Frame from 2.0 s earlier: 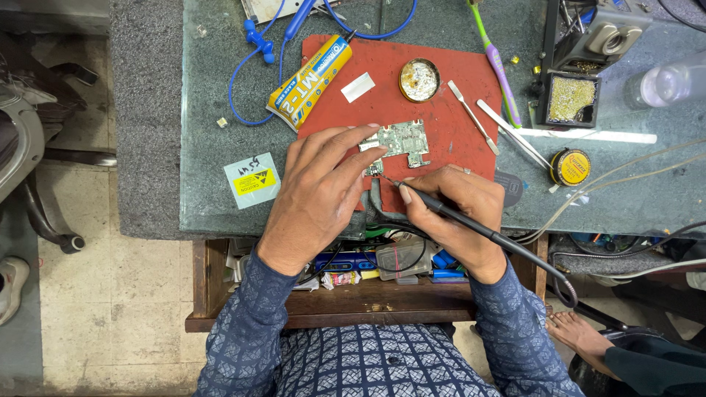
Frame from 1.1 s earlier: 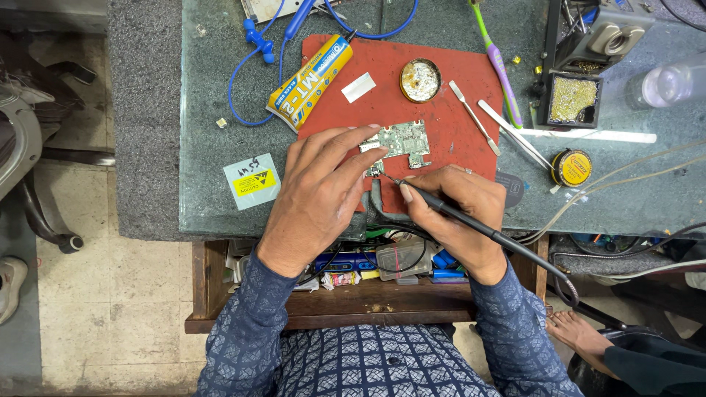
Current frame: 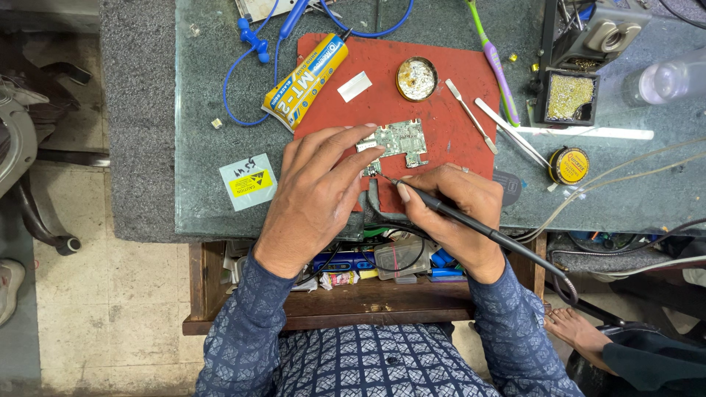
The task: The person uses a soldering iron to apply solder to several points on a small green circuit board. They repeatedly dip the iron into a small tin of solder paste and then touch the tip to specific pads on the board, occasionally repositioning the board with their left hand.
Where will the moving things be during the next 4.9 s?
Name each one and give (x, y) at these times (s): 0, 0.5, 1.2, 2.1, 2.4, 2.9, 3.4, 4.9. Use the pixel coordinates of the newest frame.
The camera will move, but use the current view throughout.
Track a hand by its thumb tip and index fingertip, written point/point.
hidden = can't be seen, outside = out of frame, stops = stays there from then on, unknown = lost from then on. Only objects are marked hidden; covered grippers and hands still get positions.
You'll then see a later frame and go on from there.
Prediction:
black soldering iron: (464, 219) (464, 219) (464, 218) (462, 219) (462, 220) (487, 184) (491, 133) (497, 144)
right hand: (403, 188)/(411, 184) (403, 188)/(411, 184) (404, 185)/(409, 179) (403, 187)/(408, 181) (403, 188)/(408, 180) (432, 145)/(437, 144) (436, 91)/(438, 94) (453, 97)/(457, 104)

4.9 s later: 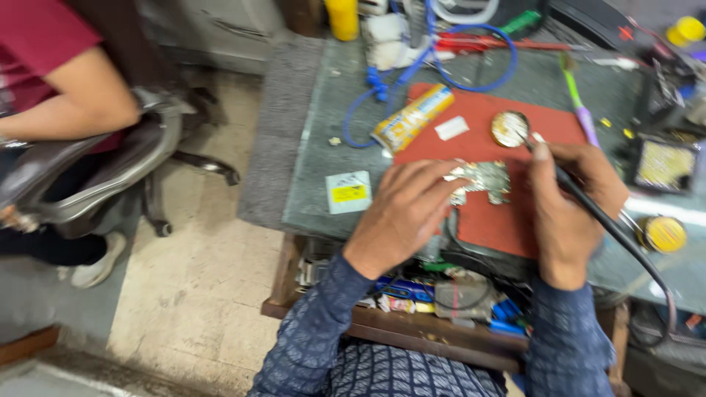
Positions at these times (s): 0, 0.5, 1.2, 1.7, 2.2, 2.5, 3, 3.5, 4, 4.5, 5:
black soldering iron: (581, 198) (575, 188) (559, 249) (531, 280) (526, 274) stops
left hand: (446, 208)/(465, 179) outside outside (451, 183)/(441, 155) (458, 187)/(443, 155) (459, 185)/(443, 156) (460, 179)/(448, 150) (458, 176)/(449, 150) (464, 184)/(447, 152) (460, 180)/(451, 149) (453, 176)/(449, 151)
right hand: (541, 149)/(543, 157) (536, 152)/(554, 143) (513, 199)/(528, 198) (483, 233)/(500, 234) (478, 233)/(493, 228) stops

